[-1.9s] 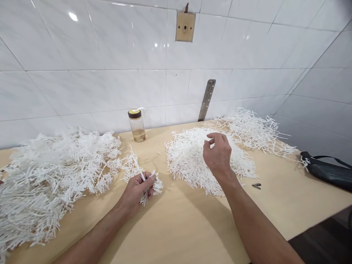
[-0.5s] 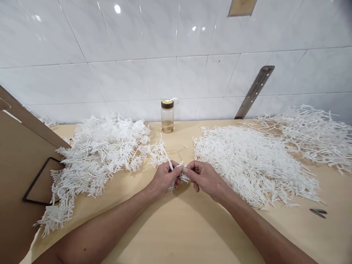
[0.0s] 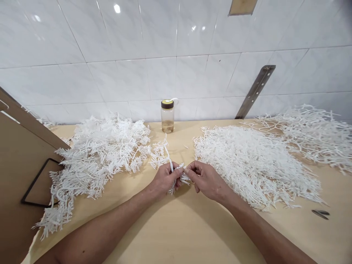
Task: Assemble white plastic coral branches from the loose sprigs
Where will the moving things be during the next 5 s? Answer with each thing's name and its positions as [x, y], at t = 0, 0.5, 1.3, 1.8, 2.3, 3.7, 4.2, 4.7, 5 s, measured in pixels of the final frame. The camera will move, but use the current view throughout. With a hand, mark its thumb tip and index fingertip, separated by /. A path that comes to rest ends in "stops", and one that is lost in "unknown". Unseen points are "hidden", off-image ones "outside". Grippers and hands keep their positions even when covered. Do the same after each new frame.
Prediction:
right hand: [185, 168]/[188, 175] [192, 164]/[191, 168] [185, 170]/[184, 175] [188, 173]/[186, 177] [187, 171]/[186, 176] [186, 172]/[184, 176] [209, 155]/[210, 157] [192, 164]/[188, 164] [188, 169]/[186, 172]

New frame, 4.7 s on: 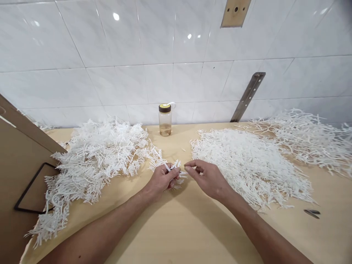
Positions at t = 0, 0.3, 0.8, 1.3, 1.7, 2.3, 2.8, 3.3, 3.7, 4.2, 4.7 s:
white plastic coral branch: [174, 173] [175, 172] [174, 174] [173, 173] [169, 167] [172, 171] [172, 171] [172, 172] [172, 172] [172, 171] [168, 168]
left hand: [183, 167]/[177, 177] [185, 168]/[179, 176] [185, 169]/[176, 179] [182, 169]/[176, 179] [174, 161]/[170, 169] [179, 164]/[174, 173] [179, 166]/[175, 174] [181, 167]/[176, 175] [181, 167]/[176, 175] [181, 167]/[176, 174] [178, 164]/[173, 171]
right hand: [189, 166]/[186, 167] [186, 172]/[184, 175] [185, 176]/[185, 181] [184, 180]/[184, 188] [182, 176]/[182, 180] [181, 172]/[181, 173] [178, 177]/[181, 182] [179, 178]/[181, 181] [179, 177]/[182, 182] [181, 176]/[180, 179] [174, 186]/[171, 190]

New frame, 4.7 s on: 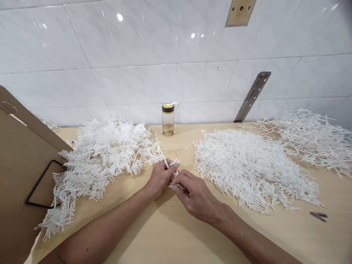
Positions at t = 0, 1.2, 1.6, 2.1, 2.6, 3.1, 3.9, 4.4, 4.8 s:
white plastic coral branch: [171, 167] [173, 169] [174, 170] [176, 170] [179, 171] [178, 174] [191, 158] stops
left hand: [181, 163]/[176, 171] [183, 164]/[180, 172] [185, 166]/[177, 176] [183, 161]/[183, 171] [184, 163]/[186, 168] [184, 164]/[186, 170] [196, 146]/[195, 154] [196, 156]/[195, 155] [198, 158]/[193, 164]
right hand: [177, 185]/[173, 189] [185, 173]/[182, 175] [185, 177]/[182, 182] [191, 169]/[188, 172] [261, 141]/[260, 138] [194, 161]/[191, 165] [197, 156]/[196, 162] [198, 154]/[199, 160] [198, 154]/[198, 159]

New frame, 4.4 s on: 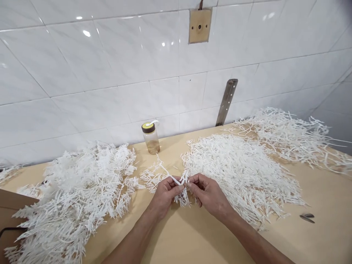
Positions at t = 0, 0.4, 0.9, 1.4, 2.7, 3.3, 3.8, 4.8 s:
white plastic coral branch: [182, 184] [183, 187] [180, 183] [180, 186] [177, 179] stops
left hand: [185, 186]/[185, 182] [188, 188]/[184, 193] [183, 182]/[181, 191] [181, 182]/[182, 192] [178, 180]/[177, 188] [176, 178]/[174, 186] stops
right hand: [187, 182]/[189, 187] [187, 181]/[189, 185] [184, 186]/[186, 187] [185, 184]/[184, 186] [181, 178]/[183, 181] [179, 177]/[182, 181] [180, 178]/[181, 180] [183, 180]/[182, 183]

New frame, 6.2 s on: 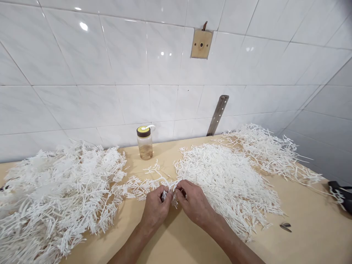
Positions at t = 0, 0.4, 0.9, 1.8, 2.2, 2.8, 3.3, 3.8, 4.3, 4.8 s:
left hand: [174, 191]/[169, 201] [175, 189]/[167, 201] [171, 187]/[166, 194] [175, 189]/[171, 194] [176, 189]/[173, 197] [178, 194]/[173, 203] [177, 192]/[169, 200] [175, 190]/[170, 198] [173, 192]/[168, 195] [175, 190]/[170, 199]
right hand: [179, 189]/[178, 195] [177, 190]/[175, 195] [182, 183]/[184, 185] [173, 189]/[177, 195] [176, 191]/[179, 197] [181, 192]/[181, 198] [179, 191]/[180, 194] [191, 181]/[191, 178] [205, 172]/[202, 169] [175, 192]/[175, 193]

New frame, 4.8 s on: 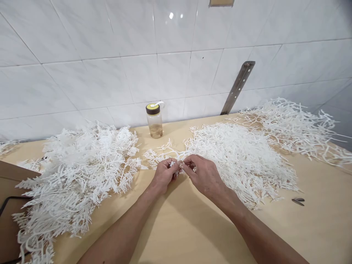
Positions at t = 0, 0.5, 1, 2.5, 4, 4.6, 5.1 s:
left hand: [184, 161]/[179, 170] [182, 161]/[177, 170] [183, 162]/[179, 170] [176, 160]/[176, 166] [184, 162]/[182, 168] [178, 166]/[179, 173] [180, 165]/[178, 172]
right hand: [184, 164]/[184, 165] [185, 163]/[185, 167] [186, 163]/[186, 168] [181, 166]/[181, 170] [186, 166]/[182, 169] [186, 169]/[187, 177] [192, 162]/[191, 164]

